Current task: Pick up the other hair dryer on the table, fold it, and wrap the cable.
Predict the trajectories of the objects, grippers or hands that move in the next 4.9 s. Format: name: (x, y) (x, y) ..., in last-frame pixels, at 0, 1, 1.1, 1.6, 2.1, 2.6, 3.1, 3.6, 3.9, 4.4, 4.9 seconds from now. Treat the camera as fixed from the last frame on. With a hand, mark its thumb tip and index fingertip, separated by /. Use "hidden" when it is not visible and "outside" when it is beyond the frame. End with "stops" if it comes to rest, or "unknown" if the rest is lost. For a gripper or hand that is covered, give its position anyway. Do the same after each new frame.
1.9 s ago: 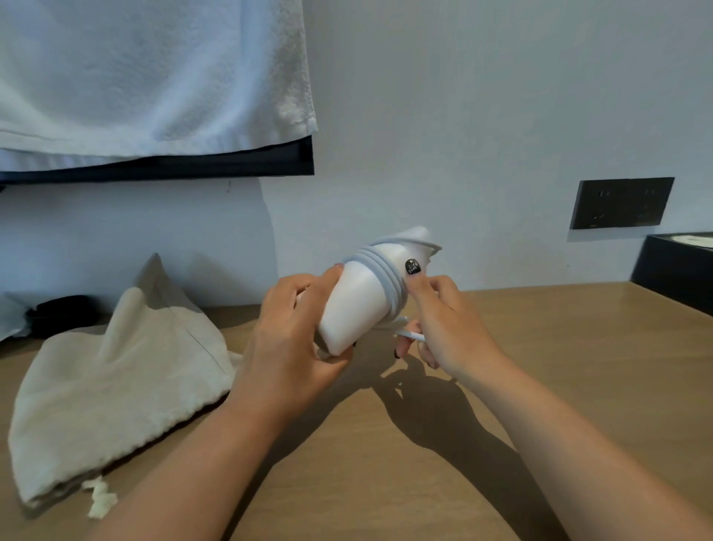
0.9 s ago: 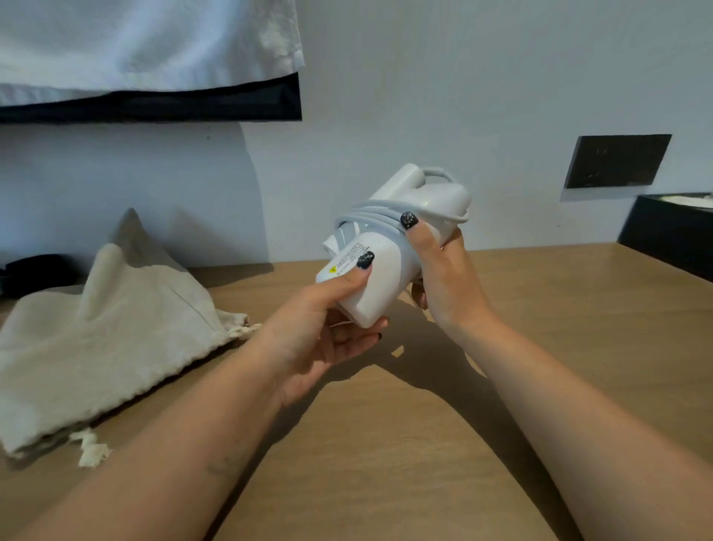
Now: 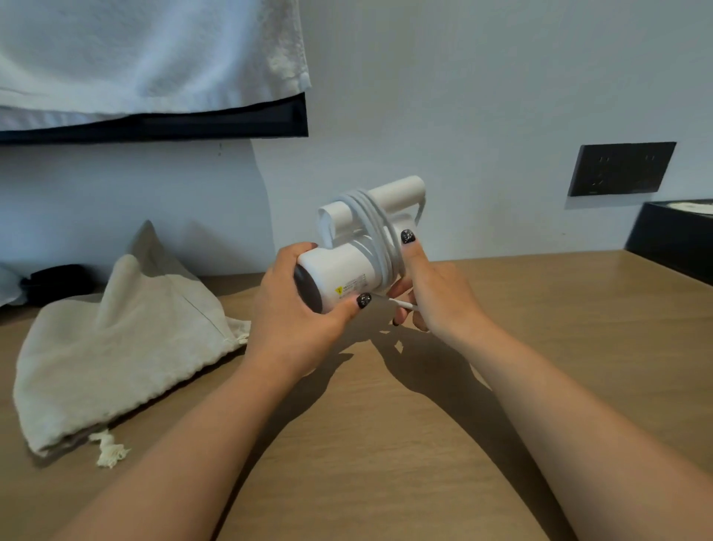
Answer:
white hair dryer with grey cable: (362, 245) (382, 267) (376, 263) (368, 243) (354, 232) (352, 228) (391, 237) (389, 236) (388, 242) (400, 241) (390, 235)
left hand: (361, 300)/(320, 246) (332, 315)/(342, 238) (356, 316)/(322, 250) (350, 275)/(348, 276) (332, 267)/(313, 252) (353, 277)/(311, 226) (372, 300)/(342, 223) (341, 259)/(376, 295) (344, 280)/(363, 276) (359, 289)/(365, 266) (374, 300)/(336, 260)
right hand: (408, 237)/(394, 304) (406, 238)/(375, 288) (405, 238)/(380, 277) (378, 245)/(387, 294) (383, 249)/(396, 294) (387, 231)/(377, 273) (399, 221)/(370, 263) (397, 240)/(375, 258) (402, 255)/(371, 250) (417, 239)/(370, 218) (402, 239)/(374, 227)

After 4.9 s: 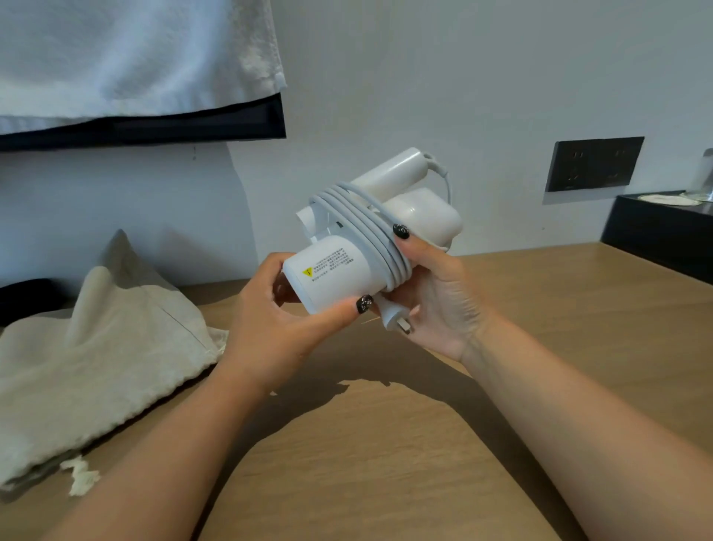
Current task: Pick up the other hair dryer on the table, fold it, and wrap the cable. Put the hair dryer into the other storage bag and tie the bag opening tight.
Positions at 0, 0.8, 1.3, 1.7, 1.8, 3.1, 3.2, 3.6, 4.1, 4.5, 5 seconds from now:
white hair dryer with grey cable: (373, 238) (390, 262) (384, 277) (401, 293) (413, 291) (451, 286) (452, 293) (521, 331) (611, 498) outside (547, 471)
beige drawstring storage bag: (95, 363) (95, 363) (74, 361) (189, 347) (246, 342) (352, 365) (370, 373) (408, 402) (434, 463) (528, 457) (662, 491)
left hand: (360, 305)/(319, 265) (370, 339)/(338, 273) (189, 372)/(179, 364) (269, 315)/(273, 315) (292, 286)/(298, 305) (332, 396)/(318, 379) (367, 403)/(346, 367) (342, 420)/(353, 429) (411, 346)/(410, 369) (432, 363)/(416, 400) (506, 389)/(476, 421)
right hand: (385, 241)/(357, 230) (376, 266)/(380, 269) (386, 279)/(370, 298) (426, 278)/(385, 299) (456, 262)/(401, 274) (514, 257)/(452, 263) (507, 268)/(454, 281) (598, 300)/(531, 315) unknown

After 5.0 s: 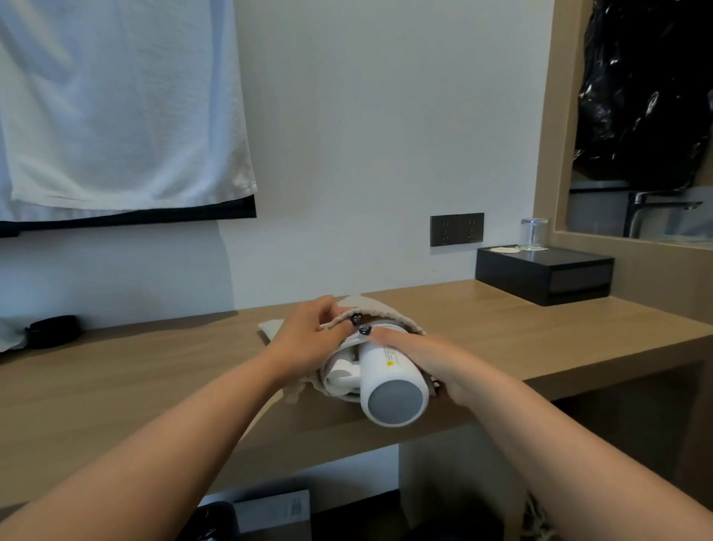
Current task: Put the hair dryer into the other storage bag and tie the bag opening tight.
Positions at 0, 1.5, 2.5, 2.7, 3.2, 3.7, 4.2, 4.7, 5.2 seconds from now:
white hair dryer with grey cable: (379, 366) (357, 349) hidden hidden (329, 320) (329, 320) (329, 320) (329, 320) hidden
beige drawstring storage bag: (356, 312) (341, 329) (313, 318) (310, 315) (324, 319) (331, 312) (314, 313) (305, 316) (300, 310)
left hand: (351, 322)/(335, 330) (336, 352)/(338, 324) (321, 373)/(311, 306) (319, 367)/(305, 304) (323, 333)/(331, 284) (329, 318)/(333, 291) (282, 350)/(285, 312) (267, 355)/(272, 346) (254, 348)/(260, 344)
right hand: (365, 332)/(375, 347) (365, 343)/(378, 342) (323, 326)/(323, 317) (322, 325)/(317, 325) (377, 322)/(372, 306) (388, 333)/(368, 321) (379, 329)/(375, 325) (367, 338)/(365, 312) (271, 349)/(271, 346)

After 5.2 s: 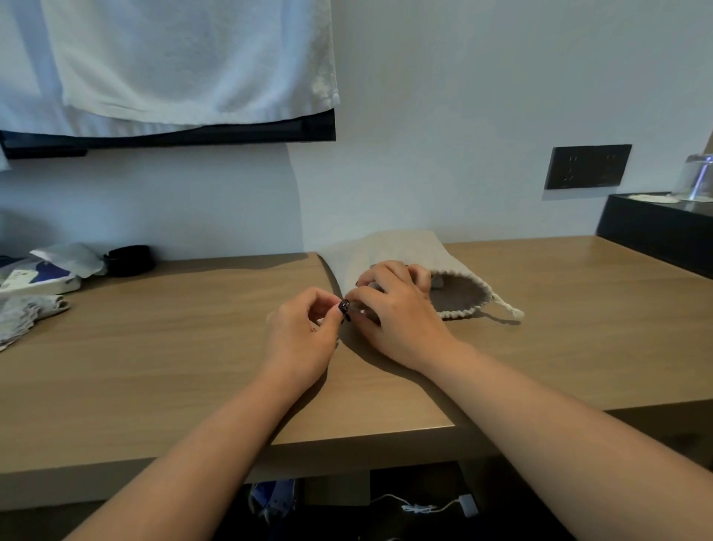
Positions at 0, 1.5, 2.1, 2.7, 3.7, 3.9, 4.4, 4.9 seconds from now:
left hand: (339, 305)/(347, 302) (305, 307)/(306, 334) (307, 310)/(301, 336) (468, 314)/(475, 268) (447, 298)/(436, 297) (435, 296)/(424, 294) (435, 296)/(431, 295) (438, 303)/(435, 300)
right hand: (357, 307)/(356, 303) (401, 298)/(398, 302) (415, 303)/(406, 297) (490, 299)/(487, 305) (518, 279)/(517, 305) (535, 276)/(528, 295) (463, 274)/(459, 295) (450, 275)/(464, 312)

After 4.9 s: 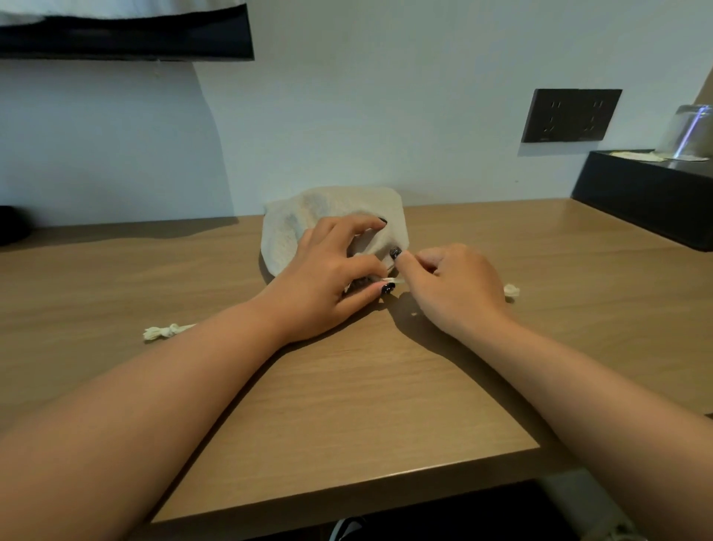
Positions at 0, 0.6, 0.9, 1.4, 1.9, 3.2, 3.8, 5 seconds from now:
beige drawstring storage bag: (332, 223) (336, 223) (333, 234) (334, 235) (334, 238) (334, 243) (328, 237) (333, 231)
left hand: (384, 286)/(384, 280) (359, 293)/(367, 276) (301, 302)/(289, 277) (312, 287)/(304, 293) (305, 293)/(311, 303) (296, 283)/(294, 297) (305, 289)/(312, 300) (293, 286)/(294, 300)
right hand: (402, 249)/(418, 297) (443, 259)/(456, 295) (396, 263)/(406, 296) (373, 265)/(365, 273) (380, 274)/(370, 280) (389, 272)/(389, 271) (338, 314)/(313, 258) (344, 279)/(330, 265)

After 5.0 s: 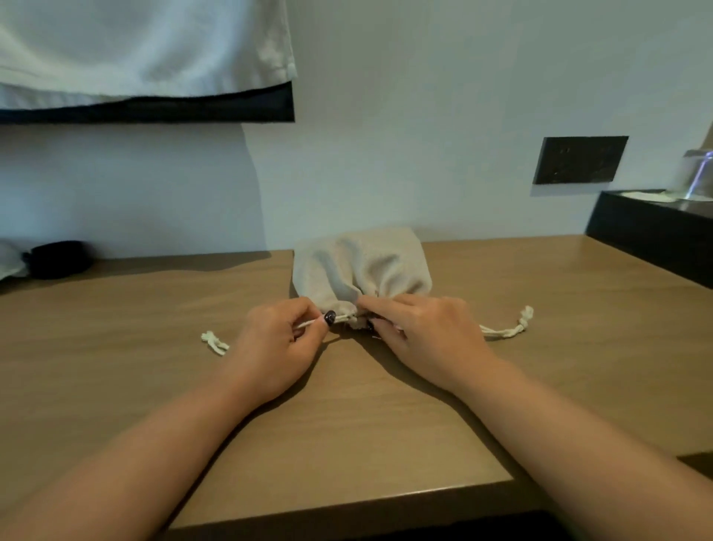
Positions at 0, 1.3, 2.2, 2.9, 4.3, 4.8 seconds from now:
beige drawstring storage bag: (362, 271) (379, 405) (363, 411) (370, 417) (366, 432) (365, 413)
left hand: (326, 319)/(327, 331) outside outside/(391, 527) outside (374, 540)/outside (343, 521)/outside
right hand: (371, 314)/(358, 300) outside outside outside/(437, 508) outside (453, 519)/(408, 533)

